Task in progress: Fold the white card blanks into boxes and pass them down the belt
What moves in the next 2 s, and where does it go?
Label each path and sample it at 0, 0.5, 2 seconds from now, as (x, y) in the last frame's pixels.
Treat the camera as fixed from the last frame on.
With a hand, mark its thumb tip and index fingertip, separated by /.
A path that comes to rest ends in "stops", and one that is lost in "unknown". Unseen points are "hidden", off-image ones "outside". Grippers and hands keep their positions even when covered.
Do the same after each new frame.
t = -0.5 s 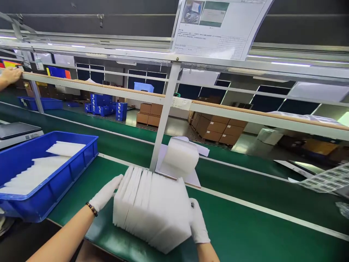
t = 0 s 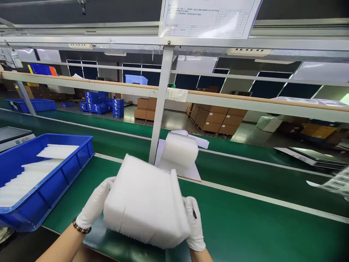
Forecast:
stack of white foam sheets: (146, 202) (144, 209) (195, 131)
black marker pen: (194, 213) (179, 202) (215, 126)
right hand: (188, 200)/(184, 206) (170, 196)/(177, 204) (202, 131)/(205, 127)

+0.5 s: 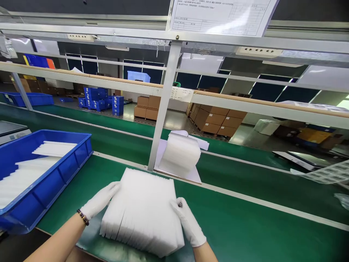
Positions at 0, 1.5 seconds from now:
stack of white foam sheets: (144, 211) (200, 132)
black marker pen: (180, 205) (221, 129)
right hand: (171, 198)/(178, 207) (208, 133)/(211, 128)

